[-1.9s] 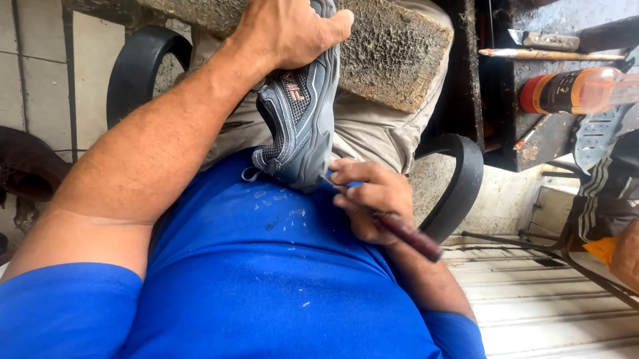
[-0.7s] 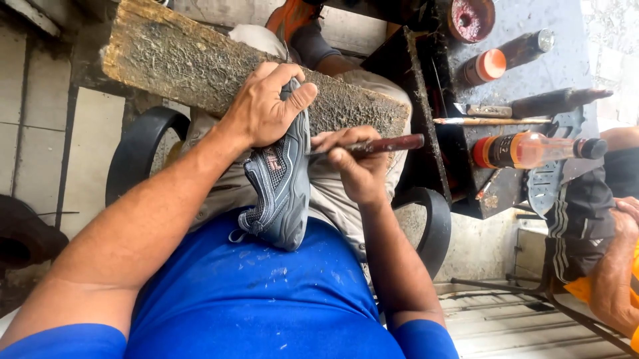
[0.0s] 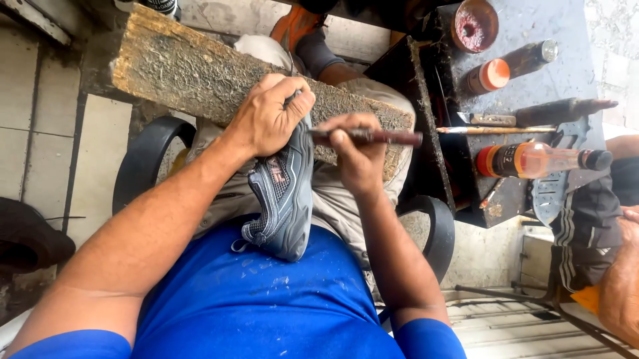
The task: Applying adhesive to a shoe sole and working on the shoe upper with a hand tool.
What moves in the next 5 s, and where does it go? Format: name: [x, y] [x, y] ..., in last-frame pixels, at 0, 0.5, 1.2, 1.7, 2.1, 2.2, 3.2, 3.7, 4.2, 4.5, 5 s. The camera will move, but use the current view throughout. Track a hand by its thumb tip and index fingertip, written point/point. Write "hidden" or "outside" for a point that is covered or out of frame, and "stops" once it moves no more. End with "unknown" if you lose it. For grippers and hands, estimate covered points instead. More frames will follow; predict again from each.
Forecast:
gray Fila sneaker: [285, 184] [294, 176] [303, 257] [301, 250] [312, 210] [312, 204] [315, 219] [323, 180] [314, 164] [313, 160] [310, 156]
knife with maroon handle: [364, 136] [372, 215] [429, 297] [425, 297] [425, 294] [427, 263] [421, 185] [458, 178] [436, 128] [436, 104] [434, 96]
left hand: [311, 93]/[311, 91] [275, 253]/[266, 184] [301, 308]/[293, 259] [306, 314]/[304, 264] [318, 252]/[308, 191] [325, 253]/[312, 175] [333, 260]/[329, 188] [323, 228]/[341, 142] [334, 194]/[353, 118] [340, 180]/[355, 109] [342, 177]/[353, 109]
right hand: [335, 134]/[344, 131] [359, 221]/[357, 210] [387, 296]/[401, 281] [373, 290]/[388, 281] [370, 281]/[386, 274] [372, 260]/[389, 248] [371, 185]/[388, 177] [391, 172]/[407, 169] [389, 116]/[404, 110] [387, 105]/[403, 99] [388, 96]/[400, 93]

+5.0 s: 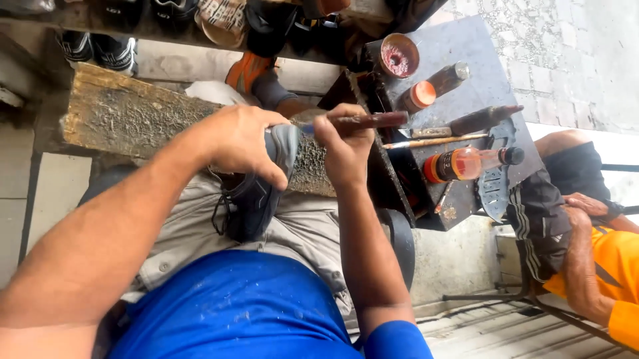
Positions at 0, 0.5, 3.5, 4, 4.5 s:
gray Fila sneaker: [260, 187] [272, 202] hidden hidden [380, 41]
knife with maroon handle: [357, 122] [372, 185] hidden hidden hidden
left hand: [287, 202]/[293, 141] [270, 246]/[293, 164] unknown
right hand: [318, 126]/[330, 123] [337, 186]/[341, 178] unknown

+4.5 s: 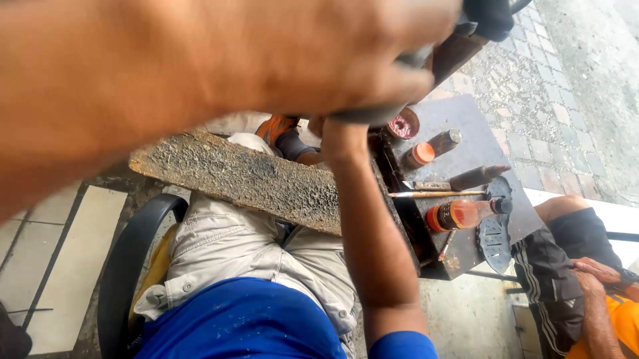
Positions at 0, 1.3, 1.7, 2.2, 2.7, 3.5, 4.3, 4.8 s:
gray Fila sneaker: [384, 105] [301, 192] [301, 194] [306, 198] [299, 262] [300, 259] [295, 235] [292, 227]
knife with maroon handle: hidden [372, 247] [383, 242] [412, 226] [380, 283] [381, 223] [381, 193] [381, 223]
left hand: [312, 69]/[364, 76] [282, 219]/[309, 217] [285, 222]/[310, 218] [291, 223]/[318, 207] [285, 287]/[300, 245] [290, 292]/[309, 231] [303, 245]/[322, 198] [318, 224]/[324, 193]
right hand: [336, 69]/[350, 96] [332, 236]/[343, 231] [340, 234]/[348, 228] [381, 223]/[382, 212] [329, 283]/[342, 275] [334, 238]/[344, 231] [342, 201]/[352, 196] [339, 209]/[348, 209]

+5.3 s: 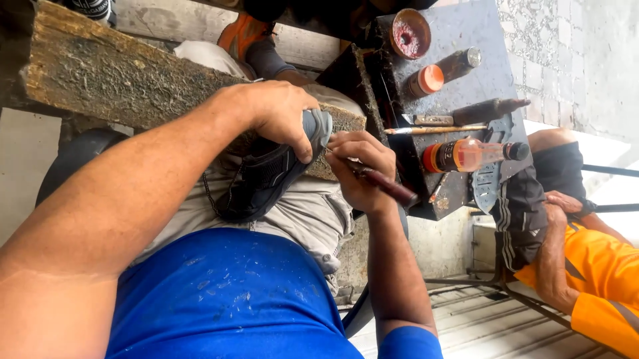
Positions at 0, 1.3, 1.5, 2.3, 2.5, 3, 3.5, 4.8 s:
gray Fila sneaker: [272, 170] [276, 187] [288, 195] [256, 159] [259, 157] [252, 159] [262, 162] [266, 169]
knife with maroon handle: [371, 177] [400, 171] [392, 156] [366, 162] [350, 131] [321, 156] [360, 155] [359, 143]
left hand: [312, 163]/[310, 125] [304, 189]/[313, 148] [301, 203]/[315, 156] [257, 147]/[292, 103] [270, 133]/[296, 96] [261, 130]/[284, 88] [295, 113]/[297, 91] [303, 115]/[301, 96]
right hand: [327, 151]/[335, 156] [349, 171]/[362, 166] [349, 153]/[358, 148] [328, 146]/[338, 137] [318, 117]/[327, 110] [286, 139]/[296, 136] [318, 142]/[325, 140] [320, 141]/[327, 139]

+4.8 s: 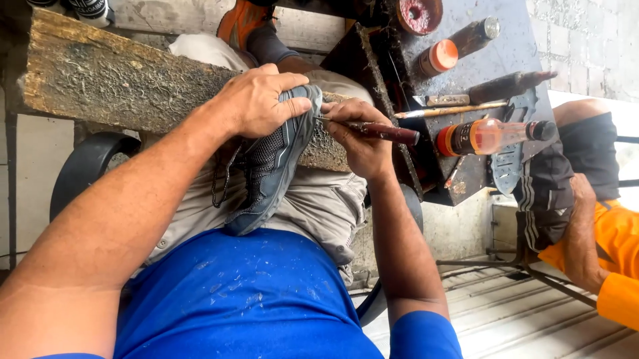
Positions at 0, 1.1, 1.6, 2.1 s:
knife with maroon handle: [369, 130] [334, 193] [326, 196] [332, 194]
right hand: [327, 129]/[334, 127] [299, 171]/[301, 175] [293, 170]/[294, 174] [299, 180]/[302, 184]

